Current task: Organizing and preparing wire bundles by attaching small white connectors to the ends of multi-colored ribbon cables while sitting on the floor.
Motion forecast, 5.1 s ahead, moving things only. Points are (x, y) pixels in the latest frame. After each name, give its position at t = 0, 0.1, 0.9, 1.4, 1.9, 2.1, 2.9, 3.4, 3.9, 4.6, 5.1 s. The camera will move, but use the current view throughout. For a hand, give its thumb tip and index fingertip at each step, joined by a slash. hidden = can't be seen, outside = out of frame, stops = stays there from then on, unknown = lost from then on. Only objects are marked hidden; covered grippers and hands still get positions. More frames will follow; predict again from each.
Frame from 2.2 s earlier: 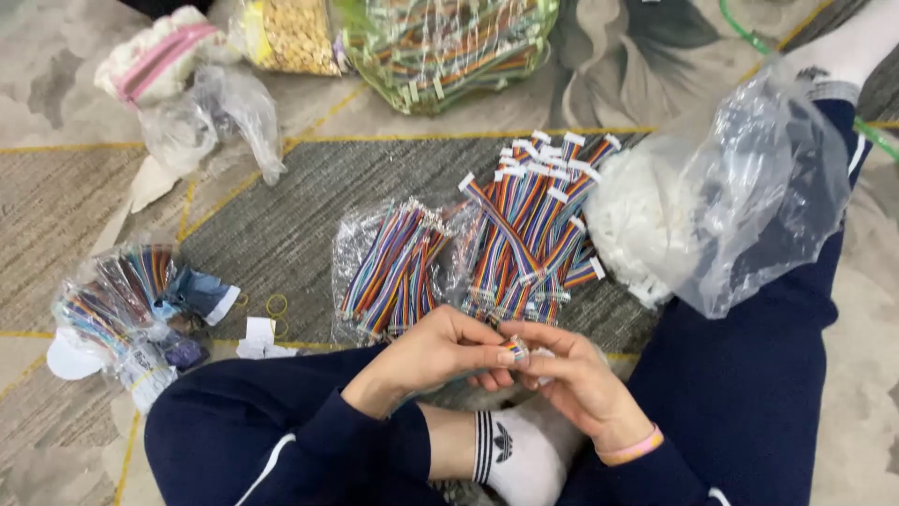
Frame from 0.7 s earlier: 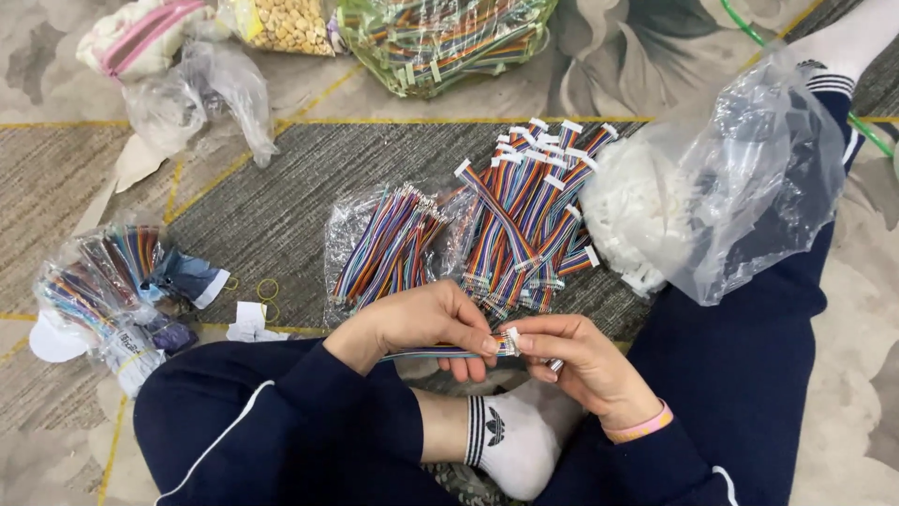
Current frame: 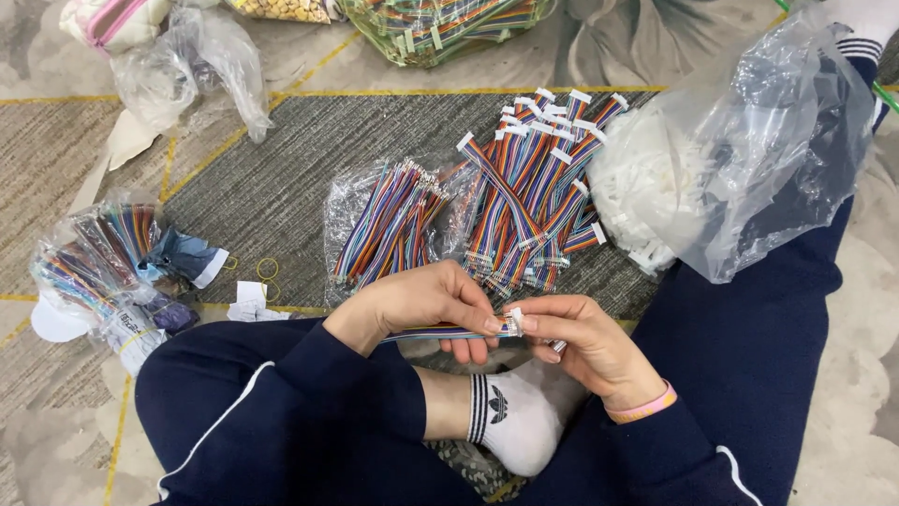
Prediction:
rainbow ribbon cable: (438, 333) (437, 332) (436, 331) (437, 331) (436, 329) (440, 332) (438, 320) (453, 317) (451, 323) (435, 320) (432, 316)
handful of white connectors: (559, 346) (558, 343) (554, 343) (555, 345) (552, 342) (553, 346) hidden hidden hidden (551, 324) (550, 324)
left hand: (494, 332)/(493, 341) (493, 334)/(492, 341) (488, 333)/(490, 342) (490, 333)/(489, 342) (486, 327)/(486, 336) (487, 323)/(486, 332) (488, 320)/(486, 333) (487, 302)/(493, 316) (496, 310)/(506, 323) (488, 317)/(494, 330) (495, 311)/(497, 329)
right hand: (523, 324)/(508, 305) (523, 323)/(508, 306) (520, 325)/(506, 308) (522, 324)/(507, 307) (517, 321)/(509, 307) (516, 320)/(508, 305) (505, 317)/(504, 306) (515, 313)/(511, 303) (517, 313)/(513, 303) (509, 320)/(508, 311) (510, 315)/(509, 309)

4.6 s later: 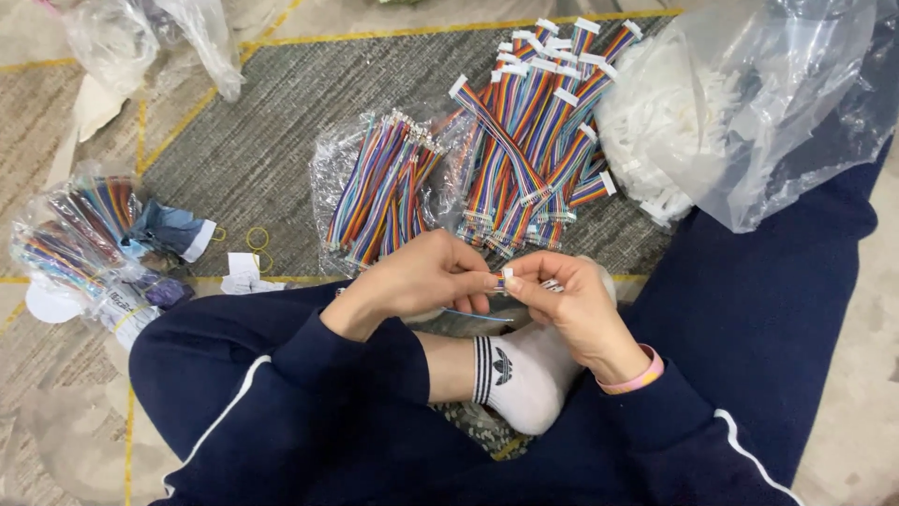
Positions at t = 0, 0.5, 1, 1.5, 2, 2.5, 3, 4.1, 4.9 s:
rainbow ribbon cable: (424, 292) (421, 287) (429, 286) (449, 270) (446, 266) (443, 263) (442, 256) (479, 165) (479, 165)
small white connector: (507, 278) (510, 276) (513, 269) (531, 253) (530, 253) (527, 253) (522, 253) (511, 94) (511, 94)
handful of white connectors: (552, 287) (551, 287) (560, 291) (569, 295) (568, 296) (560, 298) (553, 300) (590, 266) (489, 343)
left hand: (483, 285)/(490, 298) (490, 278)/(494, 297) (497, 278)/(487, 298) (515, 297)/(521, 292) (507, 281)/(501, 282) (504, 278)/(499, 282) (509, 270)/(500, 281) (437, 184)/(436, 157) (429, 253)/(415, 284)
right hand: (506, 285)/(505, 276) (507, 281)/(505, 273) (511, 277)/(507, 265) (535, 255)/(526, 251) (532, 254)/(523, 250) (527, 255)/(520, 250) (518, 257)/(516, 251) (587, 219)/(566, 220) (465, 305)/(438, 324)

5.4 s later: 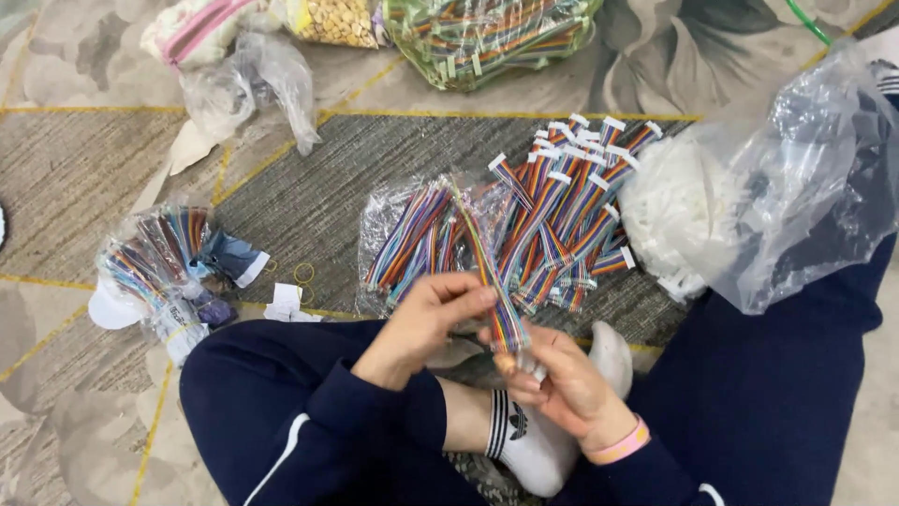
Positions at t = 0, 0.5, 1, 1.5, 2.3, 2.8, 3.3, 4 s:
rainbow ribbon cable: (487, 274) (505, 241) (505, 240) (484, 265) (470, 327) (488, 370) (483, 378) (471, 359)
handful of white connectors: (535, 368) (544, 335) (547, 335) (542, 345) hidden hidden hidden hidden
left hand: (490, 299)/(494, 310) (527, 312)/(528, 322) (519, 315)/(519, 335) (497, 291)/(513, 299) (482, 274)/(485, 286) (529, 337)/(532, 342) (529, 343)/(529, 346) (523, 327)/(526, 332)
right hand: (520, 342)/(486, 335) (510, 335)/(508, 330) (511, 327)/(511, 328) (510, 348)/(510, 353) (521, 326)/(512, 333) (529, 303)/(524, 309) (518, 308)/(508, 305) (537, 291)/(528, 295)

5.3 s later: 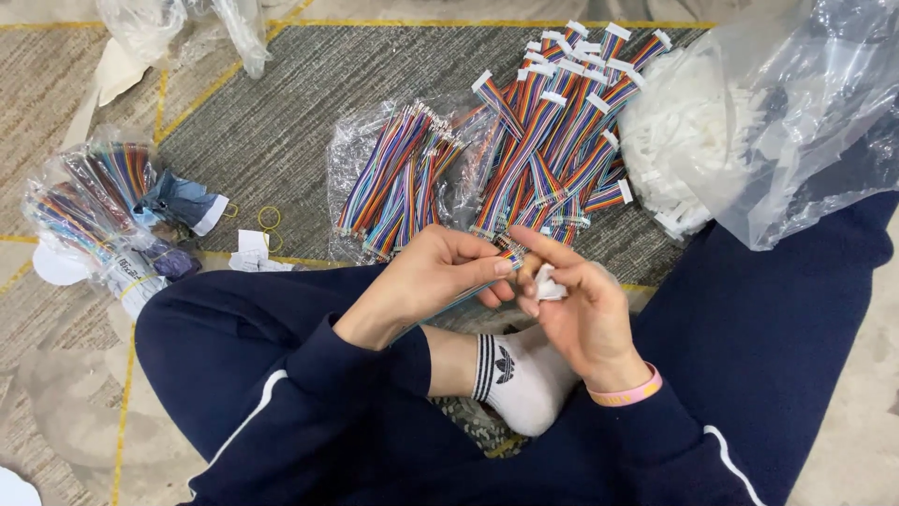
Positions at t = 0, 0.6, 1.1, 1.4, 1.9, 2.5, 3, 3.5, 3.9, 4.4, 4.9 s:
rainbow ribbon cable: (447, 298) (442, 301) (443, 296) (444, 296) (440, 304) (439, 301) (436, 299) (429, 297) (427, 298) (430, 294) (437, 295)
handful of white connectors: (549, 285) (540, 300) (542, 311) (542, 315) (555, 315) hidden hidden hidden hidden hidden hidden
left hand: (505, 268)/(512, 278) (506, 291)/(512, 299) (509, 286)/(516, 294) (507, 284)/(513, 292) (496, 303)/(499, 313) (494, 302)/(496, 309) (494, 301)/(494, 305) (495, 299)/(495, 308) (497, 290)/(495, 311) (495, 287)/(497, 305) (493, 286)/(500, 297)
right hand: (554, 274)/(513, 230) (528, 274)/(513, 251) (524, 286)/(512, 267) (519, 295)/(512, 283) (531, 293)/(516, 278) (526, 295)/(515, 274) (522, 295)/(514, 278) (522, 293)/(514, 280) (512, 293)/(511, 279) (516, 288)/(514, 274) (519, 289)/(516, 277)

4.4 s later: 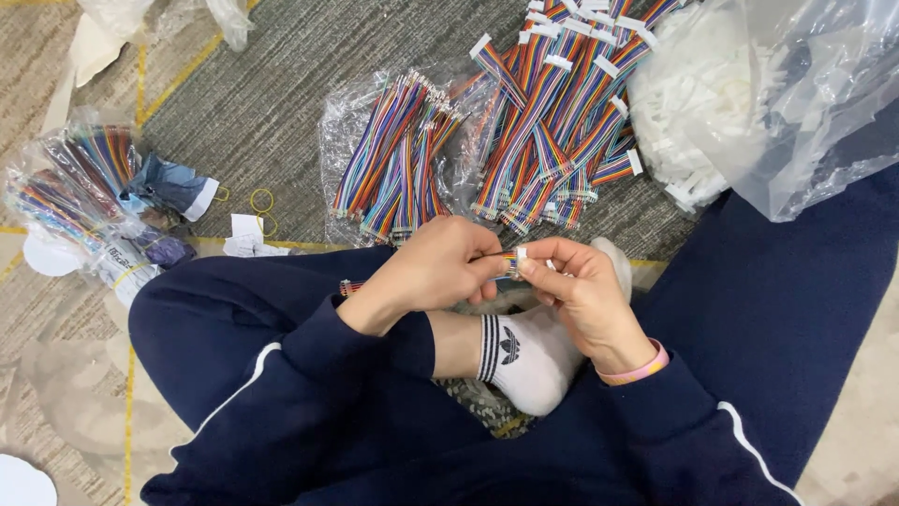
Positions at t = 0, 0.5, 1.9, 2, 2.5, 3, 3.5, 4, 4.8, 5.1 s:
rainbow ribbon cable: (428, 275) (435, 276) (436, 260) (436, 263) (451, 255) (452, 238) (448, 243) (449, 236) (455, 224) (460, 229)
small white connector: (521, 259) (523, 262) (523, 253) (523, 255) (540, 244) (539, 243) (538, 244) (542, 243) (541, 239) (550, 235)
left hand: (496, 266)/(499, 285) (494, 265)/(501, 277) (500, 253)/(496, 267) (500, 257)/(494, 271) (518, 257)/(510, 244) (513, 254)/(496, 259) (517, 255)/(501, 263) (519, 261)/(502, 264) (520, 250)/(510, 258) (523, 256)/(513, 254)
right hand: (519, 266)/(517, 252) (522, 268)/(518, 255) (520, 257)/(519, 243) (518, 260)/(515, 249) (541, 245)/(534, 236) (537, 243)/(532, 233) (535, 248)/(532, 239) (538, 247)/(534, 235) (534, 243)/(534, 231) (545, 240)/(542, 228)

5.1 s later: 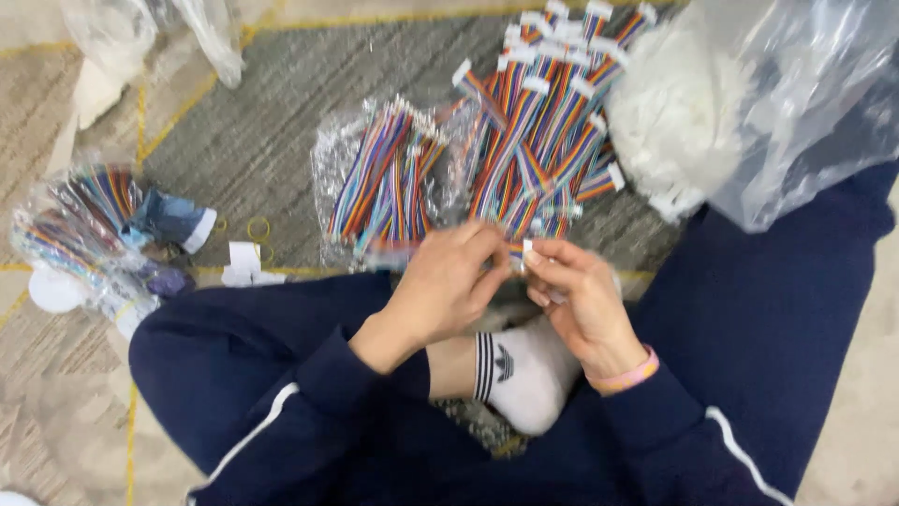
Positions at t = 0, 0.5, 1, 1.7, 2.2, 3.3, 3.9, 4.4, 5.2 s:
rainbow ribbon cable: (441, 250) (505, 177) stops
small white connector: (528, 252) (534, 101) stops
rainbow ribbon cable: hidden (392, 233) (392, 233) (397, 219) (488, 207) (444, 203) (433, 248) (471, 338) (469, 336)
handful of white connectors: (555, 295) (591, 266) (544, 300) (512, 326) (521, 319) (519, 287) (511, 310) hidden hidden
left hand: (504, 273)/(495, 271) (378, 187)/(376, 180) (421, 259)/(371, 260) (401, 254)/(391, 280) (485, 241)/(478, 237) (462, 215)/(474, 220) (445, 212)/(454, 217) (515, 288)/(515, 292) (513, 289)/(515, 296)
right hand: (525, 256)/(523, 245) (587, 208)/(571, 208) (513, 252)/(500, 254) (477, 293)/(460, 293) (483, 280)/(468, 270) (483, 291)/(481, 291) (498, 279)/(493, 281) (513, 253)/(503, 258) (514, 257)/(511, 259)

